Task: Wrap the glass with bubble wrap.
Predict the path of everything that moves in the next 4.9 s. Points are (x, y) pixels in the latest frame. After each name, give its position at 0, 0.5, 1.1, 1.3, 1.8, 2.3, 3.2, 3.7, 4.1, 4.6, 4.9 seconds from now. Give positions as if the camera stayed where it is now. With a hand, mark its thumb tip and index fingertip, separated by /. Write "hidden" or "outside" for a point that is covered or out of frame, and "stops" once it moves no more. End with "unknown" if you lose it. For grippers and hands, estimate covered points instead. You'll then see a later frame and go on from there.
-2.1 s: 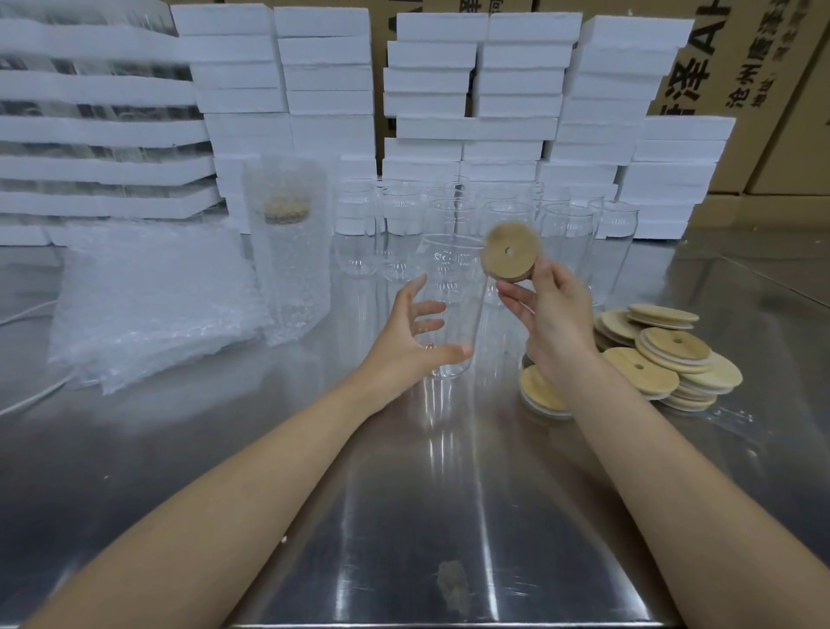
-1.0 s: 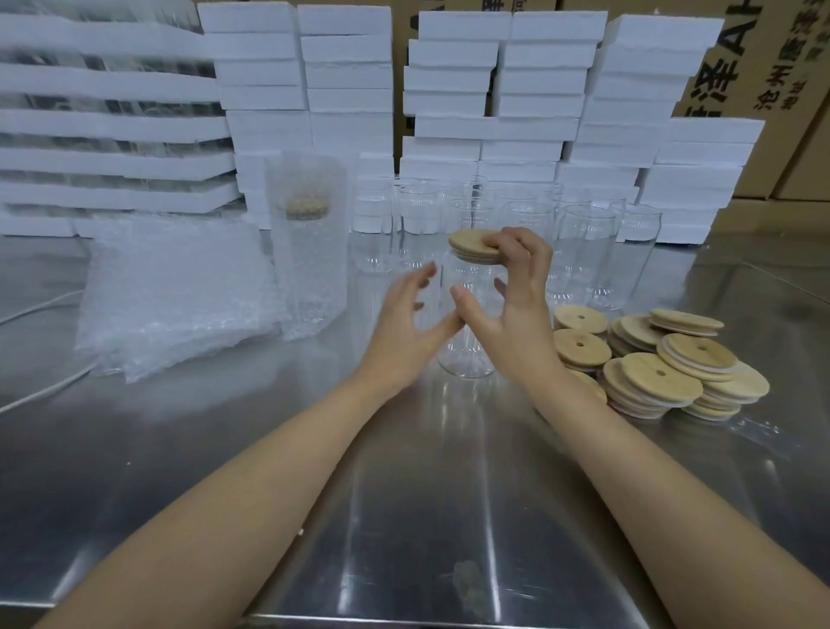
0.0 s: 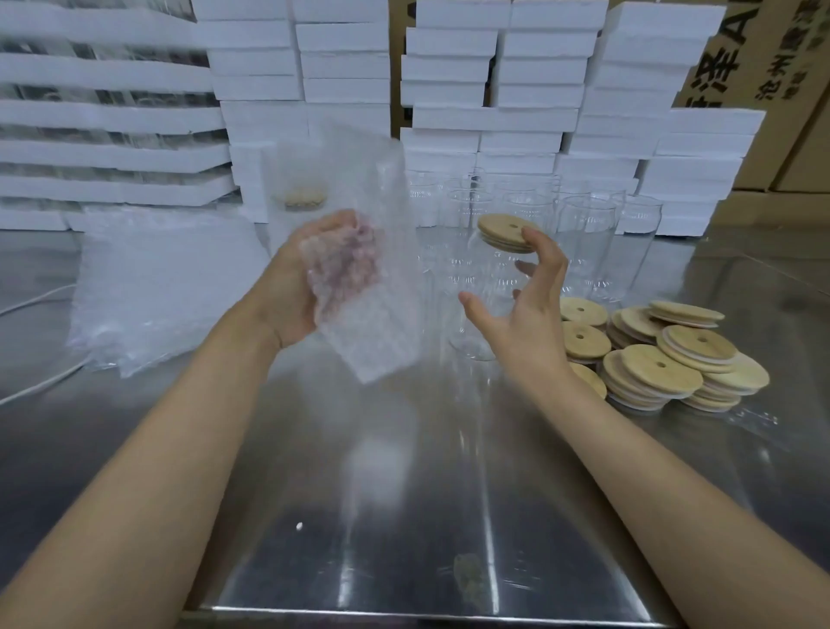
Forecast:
clear drinking glass: (490, 298) (524, 296) (536, 284) (529, 264) (500, 282) (409, 324) (395, 282) (411, 276) (453, 298) (410, 282) (403, 279)
round wooden lid: (508, 232) (543, 232) (576, 230) (597, 237) (570, 266) (473, 300) (460, 273) (453, 250) (445, 235) (390, 210) (381, 205)
bubble wrap bag: (363, 259) (389, 340) (346, 352) (350, 355) (378, 333) (372, 334) (402, 279) (419, 273) (454, 290) (423, 267) (407, 255)
left hand: (376, 235)/(363, 228) (391, 279)/(400, 271) (442, 347)/(424, 358) (440, 341)/(430, 354) (467, 331)/(459, 271) (471, 341)/(493, 265) (414, 322)/(410, 219) (442, 314)/(387, 204) (472, 306)/(445, 262) (395, 236)/(443, 258) (398, 227)/(396, 231)
right hand: (464, 294)/(520, 228) (495, 287)/(550, 235) (507, 271)/(587, 232) (526, 247)/(608, 243) (508, 255)/(574, 274) (453, 285)/(472, 317) (425, 297)/(456, 263) (488, 263)/(488, 266) (497, 249)/(484, 239) (490, 255)/(465, 268) (454, 311)/(431, 340)

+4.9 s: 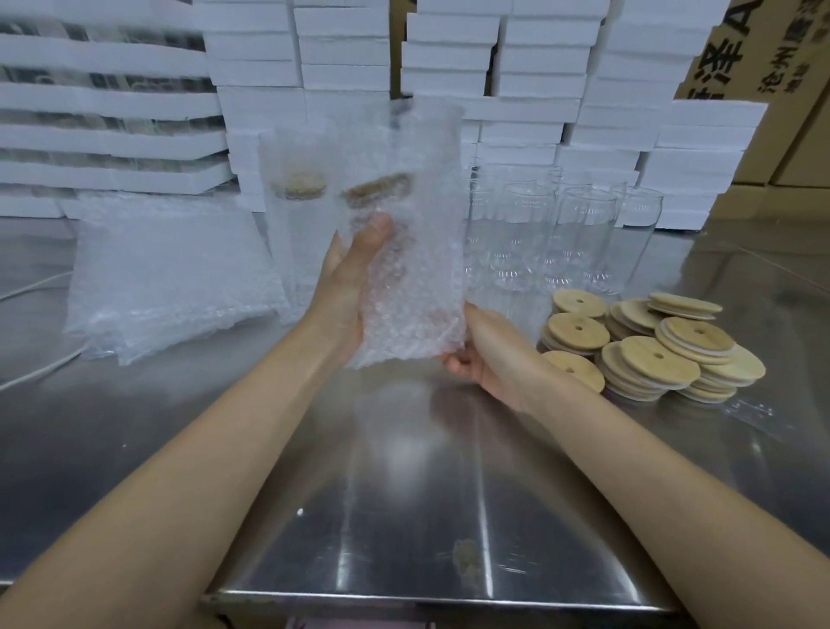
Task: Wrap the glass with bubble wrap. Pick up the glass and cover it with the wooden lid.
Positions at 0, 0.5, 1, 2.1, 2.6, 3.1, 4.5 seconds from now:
clear drinking glass: (399, 266) (431, 292) (431, 303) (368, 259) (363, 254) (393, 244) (365, 211)
round wooden lid: (377, 191) (437, 223) (433, 235) (369, 212) (366, 210) (394, 200) (361, 168)
bubble wrap bag: (405, 240) (436, 273) (435, 285) (370, 239) (366, 235) (396, 225) (366, 199)
clear drinking glass: (370, 206) (370, 206) (370, 206) hidden hidden (500, 186) (448, 270)
left hand: (396, 212)/(393, 217) (451, 281)/(429, 224) (455, 313)/(430, 245) (408, 252)/(328, 222) (404, 253)/(330, 218) (424, 235)/(357, 211) (393, 225)/(350, 199)
right hand: (451, 298)/(427, 327) (468, 322)/(468, 334) (477, 277)/(468, 285) unknown

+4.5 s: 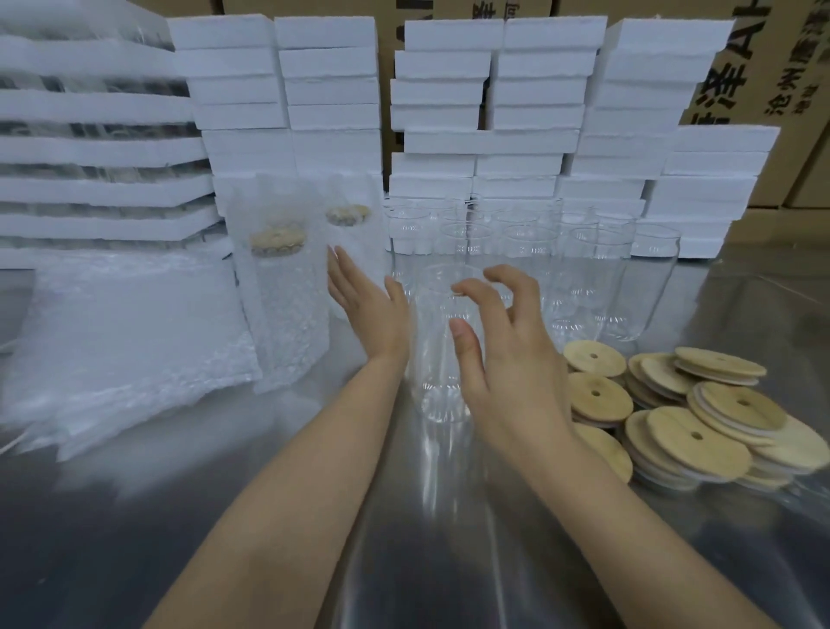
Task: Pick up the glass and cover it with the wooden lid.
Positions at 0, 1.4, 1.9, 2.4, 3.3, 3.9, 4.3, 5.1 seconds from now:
clear drinking glass: (353, 262) (346, 284) stops
bubble wrap bag: (354, 249) (346, 264) stops
clear drinking glass: (445, 344) (474, 364) (481, 344) (477, 351) (440, 366) (517, 362) (484, 364) (477, 344)
left hand: (384, 277)/(335, 250) (428, 340)/(482, 380) (501, 405)/(433, 336) (424, 336)/(477, 380) (369, 326)/(409, 353) (502, 402)/(469, 311) (505, 413)/(440, 300) (458, 363)/(437, 344)
right hand: (454, 319)/(452, 286) (503, 316)/(458, 322) (497, 319)/(497, 309) (504, 318)/(477, 311) (396, 412)/(475, 320) (550, 315)/(462, 320) (543, 318)/(458, 329) (464, 331)/(501, 290)

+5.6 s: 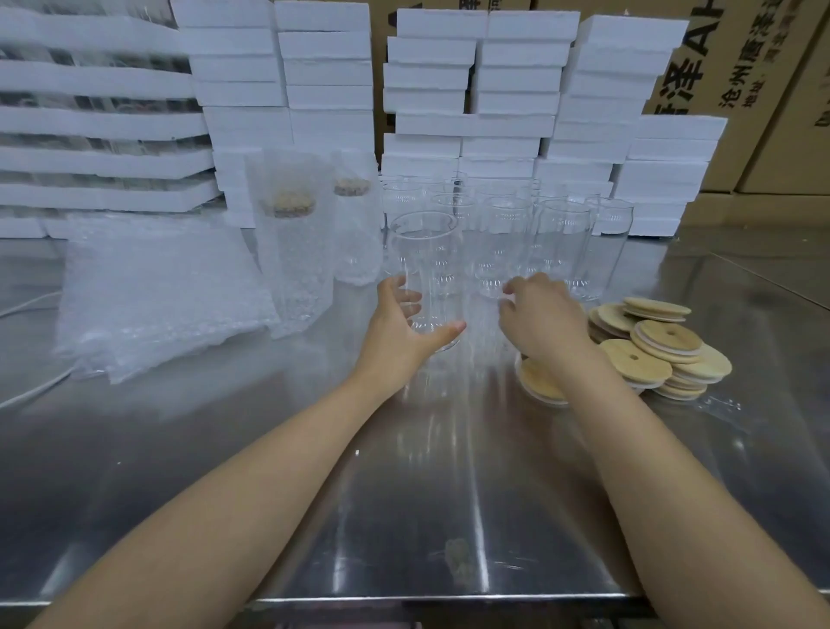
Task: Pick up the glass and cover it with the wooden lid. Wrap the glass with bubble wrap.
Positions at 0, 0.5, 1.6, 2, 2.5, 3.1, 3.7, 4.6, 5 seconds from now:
clear drinking glass: (429, 280) (422, 289) (465, 309) (456, 306) (448, 305) (443, 306) (481, 292) (499, 292) (500, 293)
round wooden lid: (556, 333) (556, 332) (462, 240) (450, 238) (451, 240) (444, 239) (487, 233) (508, 233) (510, 235)
bubble wrap bag: (162, 288) (162, 288) (162, 288) (162, 288) (158, 287) (159, 297) (390, 350) (319, 383) (331, 366)
left hand: (463, 321)/(408, 274) (454, 323)/(399, 282) (492, 358)/(448, 289) (480, 345)/(436, 285) (259, 320)/(246, 304) (265, 334)/(267, 327) (325, 284)/(344, 279) (438, 334)/(393, 341) (415, 333)/(401, 351)
right hand: (506, 298)/(507, 296) (528, 331)/(526, 316) (449, 260)/(460, 236) (447, 249)/(438, 232) (434, 291)/(470, 232) (427, 292)/(462, 233) (463, 275)/(499, 227) (473, 270)/(512, 226) (474, 269)/(517, 227)

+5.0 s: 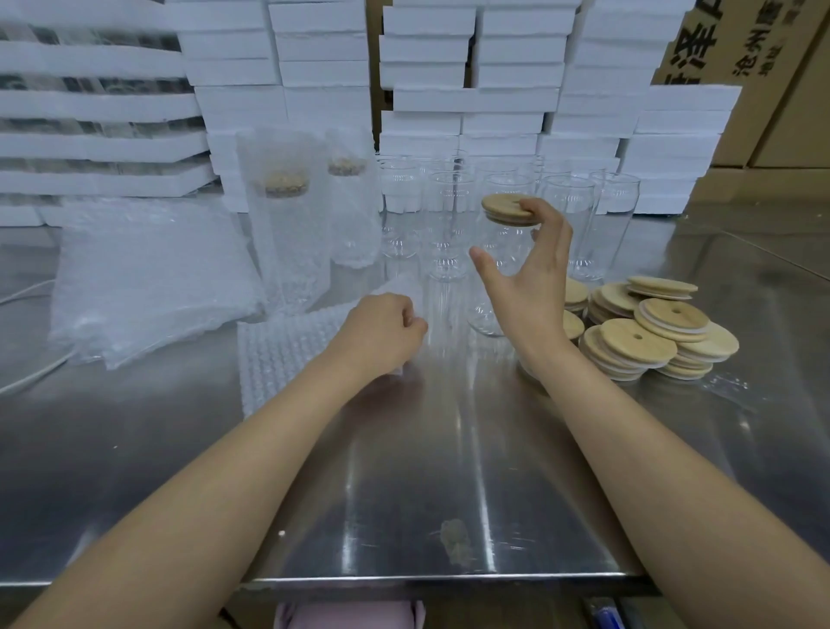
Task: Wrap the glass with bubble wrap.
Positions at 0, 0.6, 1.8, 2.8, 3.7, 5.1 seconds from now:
clear drinking glass: (502, 272) (514, 249) (478, 266) (435, 280) (394, 264) (429, 287)
round wooden lid: (511, 209) (566, 194) (549, 246) (507, 270) (429, 234) (430, 218)
bubble wrap bag: (327, 348) (333, 343) (345, 314) (393, 287) (394, 258) (424, 266)
left hand: (414, 314)/(400, 333) (400, 307)/(402, 328) (440, 312)/(428, 251) (407, 324)/(420, 234) (447, 287)/(371, 188) (387, 221)/(405, 218)
right hand: (474, 247)/(519, 203) (518, 210)/(580, 196) (504, 223)/(553, 256) (458, 247)/(474, 260) (420, 274)/(429, 245) (433, 276)/(456, 236)

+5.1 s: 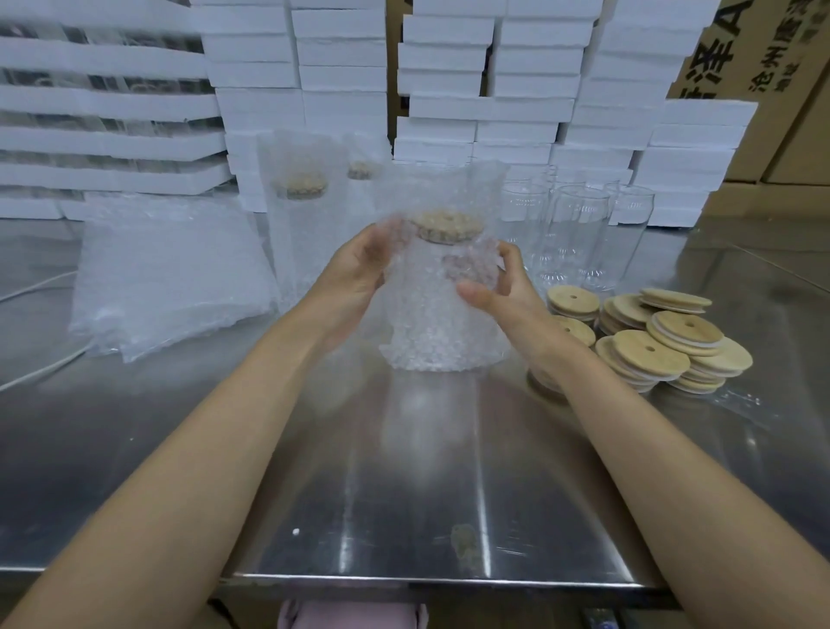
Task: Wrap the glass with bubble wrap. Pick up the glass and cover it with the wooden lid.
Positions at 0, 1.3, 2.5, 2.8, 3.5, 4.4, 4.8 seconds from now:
clear drinking glass: (444, 293) (382, 238) (364, 239) stops
round wooden lid: (447, 226) (381, 183) (361, 180) stops
bubble wrap bag: (441, 272) (383, 222) (365, 220) stops
clear drinking glass: (458, 228) (458, 228) (453, 228) (449, 243) (438, 247) (454, 259) (460, 262)
left hand: (407, 228)/(422, 225) (388, 267)/(344, 245) (424, 262)/(419, 231) (445, 276)/(410, 230) (442, 248)/(422, 241) (432, 250)/(442, 247) (441, 253)/(428, 242)
right hand: (449, 282)/(471, 243) (389, 263)/(405, 237) (443, 214)/(457, 176) (438, 207)/(435, 204) (499, 247)/(491, 227) (486, 251)/(473, 242) (460, 258)/(491, 232)

